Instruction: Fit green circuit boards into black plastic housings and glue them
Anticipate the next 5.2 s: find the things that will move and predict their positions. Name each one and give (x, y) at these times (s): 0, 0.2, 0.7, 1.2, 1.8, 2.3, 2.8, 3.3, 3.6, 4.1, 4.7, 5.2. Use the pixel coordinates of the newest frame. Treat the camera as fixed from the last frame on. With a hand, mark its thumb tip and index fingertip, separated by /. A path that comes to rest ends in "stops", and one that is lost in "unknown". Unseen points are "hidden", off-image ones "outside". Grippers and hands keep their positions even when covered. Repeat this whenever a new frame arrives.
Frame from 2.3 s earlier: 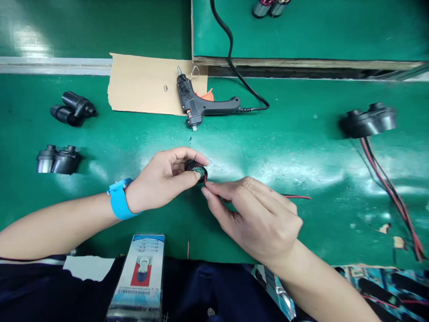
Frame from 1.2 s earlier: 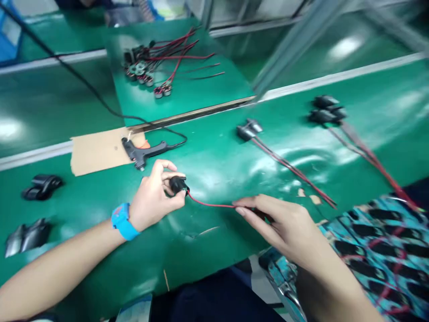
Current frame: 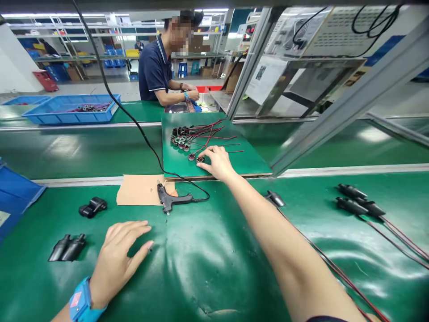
motor stator with green circuit board and wire: (201, 159) (201, 171) (175, 270) (169, 262) (167, 266) (171, 280) (171, 275) (172, 286) (171, 275) (167, 271) (170, 277) (184, 256)
left hand: (148, 242)/(150, 230) (150, 247)/(152, 234) (167, 274)/(172, 252) (161, 263)/(164, 253) (156, 250)/(164, 249) (160, 260)/(169, 267) (160, 258)/(167, 266) (164, 263)/(169, 273) (163, 257)/(165, 264) (159, 253)/(171, 261) (163, 259)/(169, 307) (100, 207)/(91, 195)
right hand: (198, 165)/(199, 158) (198, 173)/(202, 168) (167, 289)/(170, 262) (182, 259)/(180, 256) (181, 273)/(168, 267) (170, 286)/(166, 262) (182, 277)/(165, 262) (171, 275)/(170, 271) (176, 263)/(164, 262) (177, 271)/(168, 269) (163, 289)/(162, 266) (180, 267)/(179, 253)

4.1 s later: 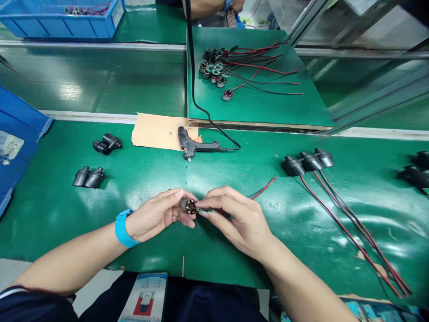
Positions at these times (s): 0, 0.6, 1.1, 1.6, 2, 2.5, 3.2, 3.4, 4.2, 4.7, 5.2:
motor stator with green circuit board and wire: (193, 207) (197, 213) (212, 198) (224, 195) (221, 190) (205, 199) (192, 202) (193, 202) (193, 203) (195, 205) (199, 209)
black plastic housing: (112, 141) (112, 141) (107, 143) (139, 157) (182, 199) (181, 203) (185, 202) (186, 202) (186, 203) (184, 207) (185, 208)
left hand: (186, 192)/(196, 200) (189, 198)/(194, 235) (114, 144)/(102, 132) (146, 163)/(145, 162) (191, 209)/(188, 194) (199, 210)/(176, 202) (193, 214)/(193, 197) (194, 215)/(193, 198) (194, 215)/(194, 199) (195, 218)/(193, 205) (192, 216)/(198, 206)
right hand: (206, 209)/(196, 206) (191, 222)/(188, 203) (207, 206)/(206, 194) (215, 200)/(215, 187) (210, 196)/(214, 183) (195, 205)/(199, 191) (209, 204)/(209, 204) (208, 201)/(208, 203) (205, 204)/(207, 205) (199, 210)/(195, 199) (194, 216)/(193, 197)

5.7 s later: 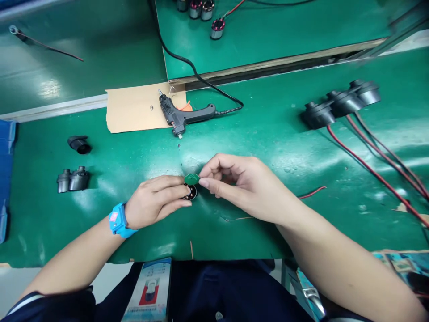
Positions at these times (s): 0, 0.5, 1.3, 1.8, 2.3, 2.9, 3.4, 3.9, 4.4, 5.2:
motor stator with green circuit board and wire: (191, 186) (191, 188) (191, 188) (179, 184) (165, 196) (148, 171) (151, 178) (153, 181) (150, 179) (150, 186)
black plastic housing: (188, 192) (189, 194) (188, 193) (170, 190) (152, 199) (139, 177) (144, 184) (147, 187) (144, 184) (140, 192)
black hot glue gun: (180, 116) (180, 116) (180, 116) (180, 116) (180, 116) (185, 130) (244, 180) (234, 179) (212, 178) (177, 122)
left hand: (190, 205)/(189, 193) (192, 206)/(189, 196) (192, 206)/(190, 191) (185, 195)/(184, 173) (175, 205)/(169, 186) (157, 177)/(150, 163) (161, 182)/(152, 169) (163, 184)/(155, 171) (161, 184)/(154, 172) (160, 192)/(151, 177)
right hand: (201, 183)/(204, 185) (200, 186)/(201, 190) (203, 185)/(205, 190) (185, 189)/(193, 191) (181, 198)/(188, 184) (198, 131)/(184, 116) (217, 161)/(213, 142) (223, 161)/(205, 143) (217, 160)/(208, 144) (174, 177)/(162, 164)

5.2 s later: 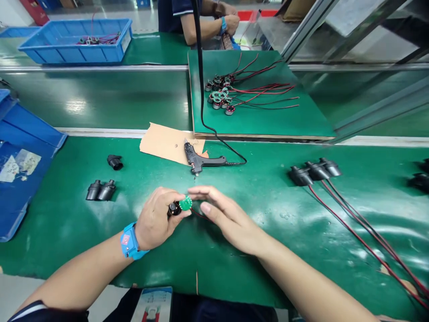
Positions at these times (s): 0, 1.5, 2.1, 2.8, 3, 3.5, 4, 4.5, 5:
motor stator with green circuit board and wire: (182, 206) (196, 204) (192, 205) (188, 208) (191, 214) (192, 214) (193, 213) (233, 244) (283, 207)
black plastic housing: (174, 208) (186, 205) (184, 205) (184, 209) (188, 215) (191, 212) (189, 209) (212, 234) (249, 194)
left hand: (189, 212)/(186, 198) (195, 214)/(201, 195) (191, 207)/(195, 200) (191, 208)/(198, 199) (194, 210)/(198, 198) (196, 221)/(199, 203) (202, 217)/(198, 205) (242, 254)/(229, 238) (289, 222)/(272, 191)
right hand: (201, 202)/(190, 190) (209, 220)/(202, 208) (206, 217)/(200, 207) (192, 219)/(195, 217) (192, 218)/(196, 206) (197, 219)/(195, 208) (238, 249)/(237, 252) (312, 307)/(302, 289) (343, 260)/(334, 250)

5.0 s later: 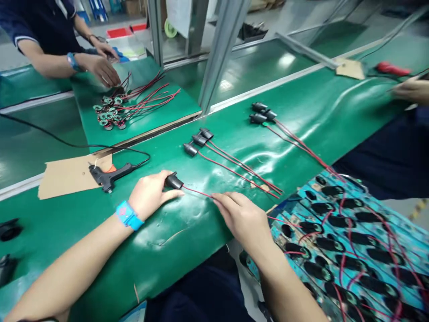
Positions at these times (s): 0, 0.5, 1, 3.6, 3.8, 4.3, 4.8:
black plastic housing: (174, 182) (193, 150) (198, 149) stops
black plastic housing: (9, 230) (9, 230) (9, 230) hidden (118, 228) (120, 237) (122, 233)
motor stator with green circuit board and wire: hidden hidden hidden (120, 125) (126, 211) (119, 231) (123, 230)
left hand: (184, 193)/(173, 175) (202, 165)/(191, 139) (121, 227)/(122, 220) unknown
right hand: (217, 201)/(213, 196) (240, 171)/(240, 170) (126, 133)/(125, 126) (103, 144)/(105, 119) (122, 223)/(129, 202) (110, 247)/(123, 226) (111, 244)/(129, 223)

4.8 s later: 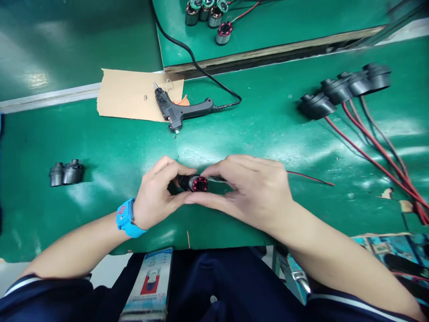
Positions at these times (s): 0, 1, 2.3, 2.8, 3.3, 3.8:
black plastic housing: (183, 182) (187, 179) (191, 171) (188, 177) (187, 181) (175, 170)
motor stator with green circuit board and wire: (199, 183) (194, 177) (198, 169) (198, 172) (201, 171) (187, 162)
left hand: (205, 196)/(195, 175) (201, 192)/(191, 174) (204, 184)/(200, 163) (204, 184)/(195, 173) (199, 182)/(198, 176) (190, 173)/(188, 150)
right hand: (190, 197)/(208, 179) (213, 170)/(204, 169) (220, 174)/(200, 152) (202, 182)/(192, 155) (193, 183)/(188, 154) (195, 176)/(196, 169)

